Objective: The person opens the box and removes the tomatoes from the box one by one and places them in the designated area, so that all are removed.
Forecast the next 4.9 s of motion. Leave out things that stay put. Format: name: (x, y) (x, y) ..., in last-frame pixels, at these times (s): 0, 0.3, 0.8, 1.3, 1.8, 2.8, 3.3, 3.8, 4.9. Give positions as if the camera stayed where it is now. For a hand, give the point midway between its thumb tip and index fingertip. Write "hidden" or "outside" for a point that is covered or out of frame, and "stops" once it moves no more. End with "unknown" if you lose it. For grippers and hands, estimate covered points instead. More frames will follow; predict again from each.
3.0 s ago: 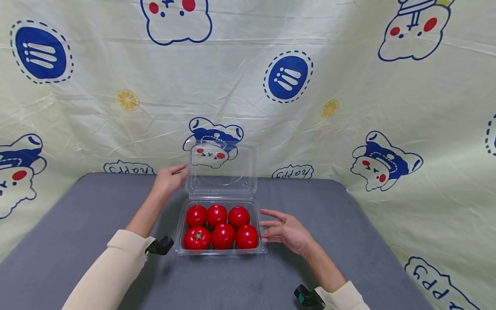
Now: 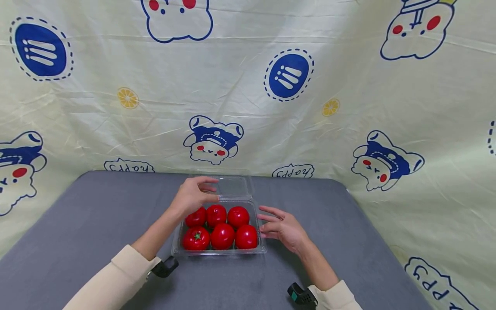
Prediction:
red tomato: (246, 238) (246, 238) (246, 238) (246, 238) (247, 237) (246, 236) (247, 236) (246, 231) (245, 223)
left hand: (228, 189) (242, 194) (253, 208) (264, 226) (261, 233) (261, 236) (261, 234) (260, 227) (257, 221)

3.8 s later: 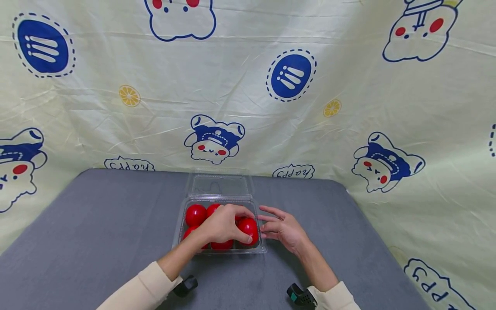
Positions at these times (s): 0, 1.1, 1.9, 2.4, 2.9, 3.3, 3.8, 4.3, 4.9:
red tomato: (246, 231) (245, 223) (236, 220) (224, 214) (207, 204) (184, 190) (146, 188) (133, 193) (134, 198)
left hand: (261, 227) (258, 221) (248, 220) (237, 212) (221, 203) (197, 187) (158, 184) (145, 190) (146, 195)

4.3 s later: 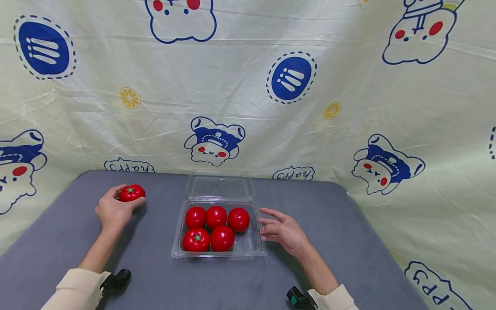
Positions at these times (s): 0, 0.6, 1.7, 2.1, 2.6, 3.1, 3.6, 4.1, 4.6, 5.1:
left hand: (145, 192) (146, 196) (168, 179) (210, 186) (241, 204) (250, 210) (253, 214) (254, 217) stops

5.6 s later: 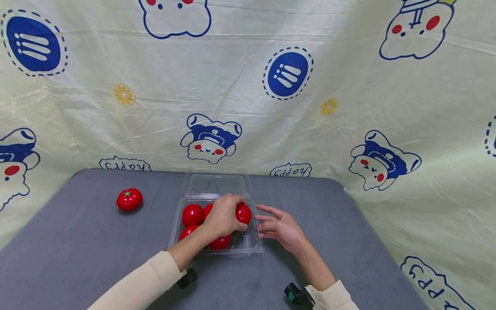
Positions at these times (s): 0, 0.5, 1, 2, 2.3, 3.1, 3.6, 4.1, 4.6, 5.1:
red tomato: (241, 214) (241, 214) (242, 213) (235, 208) (233, 209) (219, 202) (204, 199) (188, 198) (165, 194) (154, 198)
left hand: (256, 214) (256, 211) (256, 213) (249, 206) (246, 206) (232, 199) (218, 195) (202, 195) (177, 190) (167, 193)

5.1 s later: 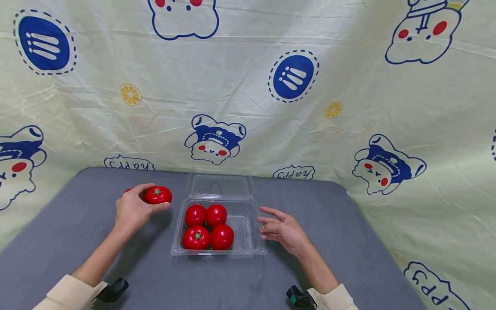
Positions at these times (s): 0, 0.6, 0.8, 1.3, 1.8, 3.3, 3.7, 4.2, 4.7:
left hand: (171, 193) (171, 195) (172, 196) (176, 196) (176, 195) (200, 186) (218, 199) (232, 212) (238, 225)

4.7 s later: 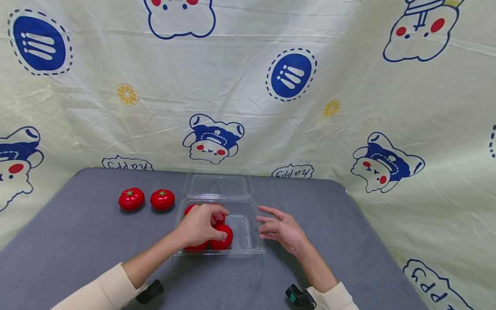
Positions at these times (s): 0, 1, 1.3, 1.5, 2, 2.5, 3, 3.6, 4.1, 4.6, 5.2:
red tomato: (221, 237) (223, 237) (225, 237) (225, 236) (226, 234) (224, 228) (222, 224) stops
left hand: (236, 225) (237, 235) (239, 235) (240, 235) (240, 233) (238, 228) (235, 223) (234, 215) stops

